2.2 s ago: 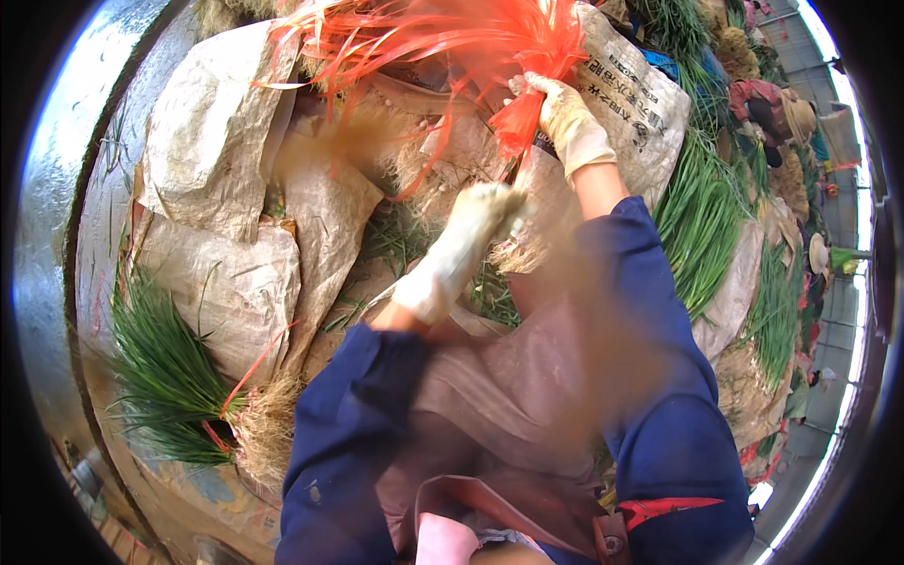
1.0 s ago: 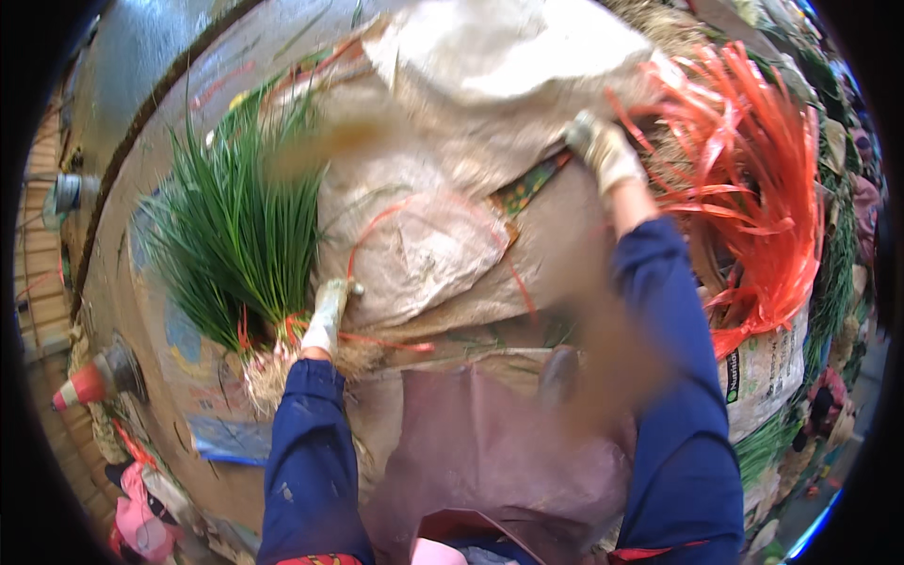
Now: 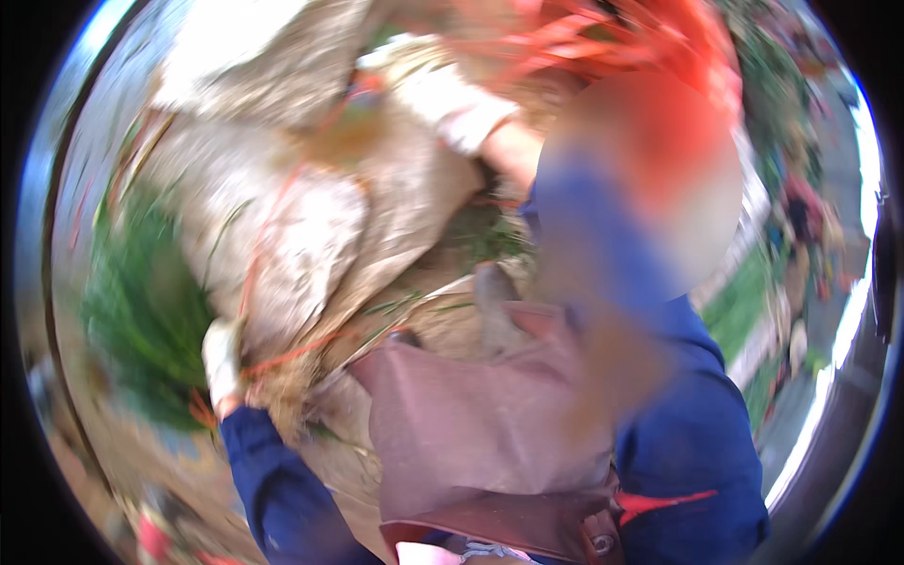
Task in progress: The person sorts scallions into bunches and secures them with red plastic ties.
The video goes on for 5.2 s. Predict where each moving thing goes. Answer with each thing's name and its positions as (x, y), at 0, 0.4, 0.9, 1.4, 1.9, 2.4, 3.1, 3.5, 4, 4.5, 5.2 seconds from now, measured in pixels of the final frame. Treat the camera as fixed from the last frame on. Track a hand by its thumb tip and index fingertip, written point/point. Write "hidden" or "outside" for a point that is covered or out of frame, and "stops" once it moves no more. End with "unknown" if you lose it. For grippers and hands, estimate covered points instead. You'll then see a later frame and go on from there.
single red plastic tie: (275, 212) (331, 243) stops
untied bunch of scallions: hidden hidden hidden hidden (699, 325) (694, 339) (683, 373) (671, 430) (676, 339) (670, 375) (663, 361)
left hand: (237, 320)/(237, 338) (192, 317)/(189, 305) (690, 458)/(709, 429) (684, 420)/(683, 403) (663, 362)/(653, 352) (672, 374)/(659, 362) (659, 409)/(656, 411) (645, 454)/(643, 454) (650, 379)/(647, 361) (656, 402)/(651, 402) (642, 392)/(638, 385)
right hand: (405, 125)/(400, 104) (621, 343)/(632, 316) (667, 395)/(678, 387) (603, 436)/(615, 417) (667, 406)/(673, 395) (655, 378)/(656, 379) (666, 386)/(657, 377) (608, 416)/(606, 415) (623, 414)/(620, 409) (675, 380)/(660, 372) (616, 389)/(606, 391)

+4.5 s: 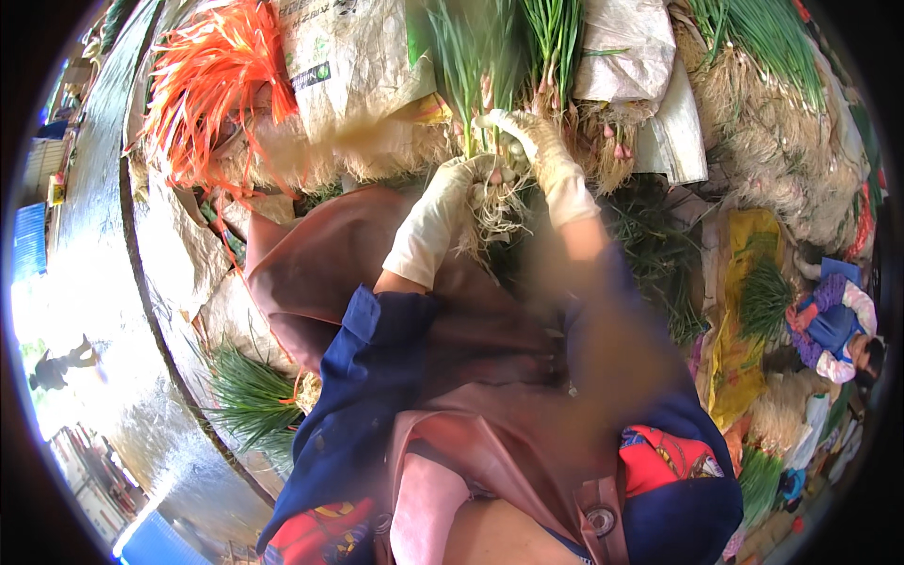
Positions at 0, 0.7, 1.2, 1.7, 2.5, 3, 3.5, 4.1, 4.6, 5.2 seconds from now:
untied bunch of scallions: (477, 120) (437, 128) (463, 146) (342, 138) (449, 137) (391, 117) (465, 128) (396, 119) (450, 121) (388, 130)
left hand: (493, 158)/(503, 161) (457, 172)/(463, 167) (476, 187)/(480, 184) (344, 168)/(369, 160) (482, 185)/(496, 190) (431, 119)/(439, 110) (494, 165)/(503, 179) (434, 129)/(444, 116) (483, 165)/(493, 173) (424, 152)/(443, 141)
right hand: (495, 115)/(491, 125) (484, 186)/(487, 195) (482, 143)/(480, 146) (542, 238)/(561, 243) (527, 138)/(531, 147) (489, 64)/(504, 78) (528, 135)/(531, 141) (486, 51)/(498, 73) (516, 123)/(526, 132) (504, 62)/(525, 73)

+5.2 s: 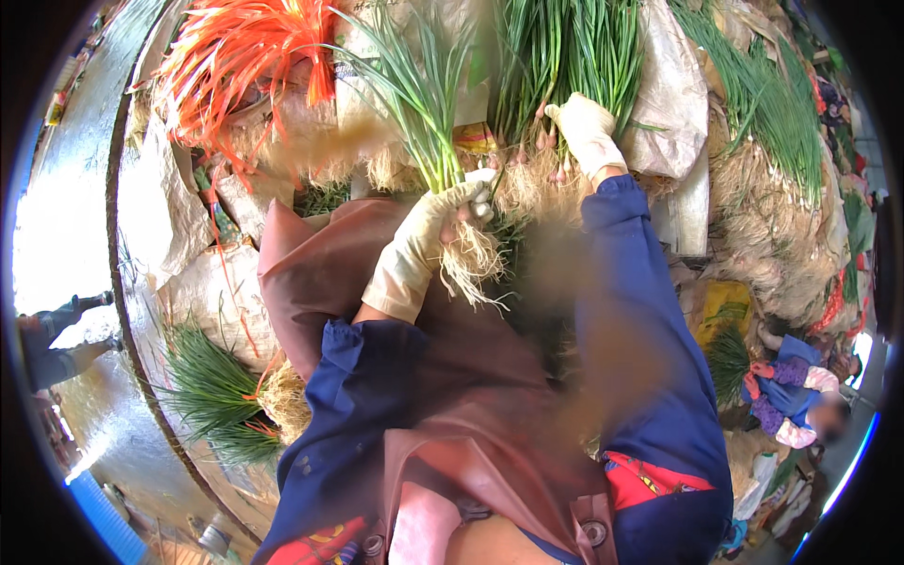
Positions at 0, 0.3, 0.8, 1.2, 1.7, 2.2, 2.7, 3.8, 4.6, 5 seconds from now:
untied bunch of scallions: (438, 148) (441, 154) (471, 150) (506, 166) (440, 133) (480, 147) (474, 154) (461, 150) (474, 153) (486, 164)
left hand: (472, 181)/(488, 174) (484, 193)/(492, 188) (514, 231)/(525, 232) (533, 237)/(548, 241) (490, 163)/(500, 165) (516, 182)/(511, 190) (511, 180)/(511, 189) (499, 174)/(505, 175) (509, 182)/(517, 191) (500, 204)/(517, 203)
right hand: (548, 107)/(564, 123) (567, 120)/(576, 122) (527, 173)/(530, 177) (531, 247)/(540, 247) (531, 103)/(549, 119) (519, 168)/(518, 174) (515, 143)/(493, 148) (543, 143)/(560, 149) (514, 154)/(501, 160) (538, 173)/(528, 173)

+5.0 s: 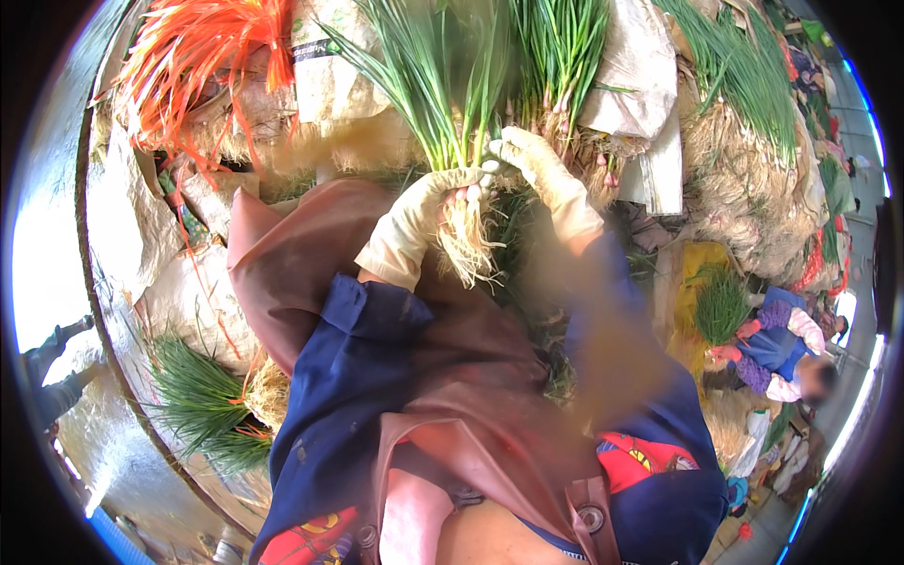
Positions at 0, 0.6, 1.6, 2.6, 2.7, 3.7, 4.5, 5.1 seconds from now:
untied bunch of scallions: (452, 134) (433, 127) (472, 124) (491, 116) (497, 115) (436, 114) (444, 129) (424, 134)
left hand: (469, 172)/(486, 170) (461, 150)/(477, 144) (495, 184)/(497, 176) (551, 183)/(565, 174) (557, 186)/(570, 176) (455, 175)/(472, 170) (487, 177)/(501, 175) (459, 177)/(471, 165)
right hand: (506, 140)/(495, 140) (573, 117)/(573, 117) (519, 165)/(498, 142) (536, 165)/(554, 148) (544, 165)/(564, 148) (541, 149)/(548, 149) (496, 138)/(485, 143) (526, 236)/(535, 235)

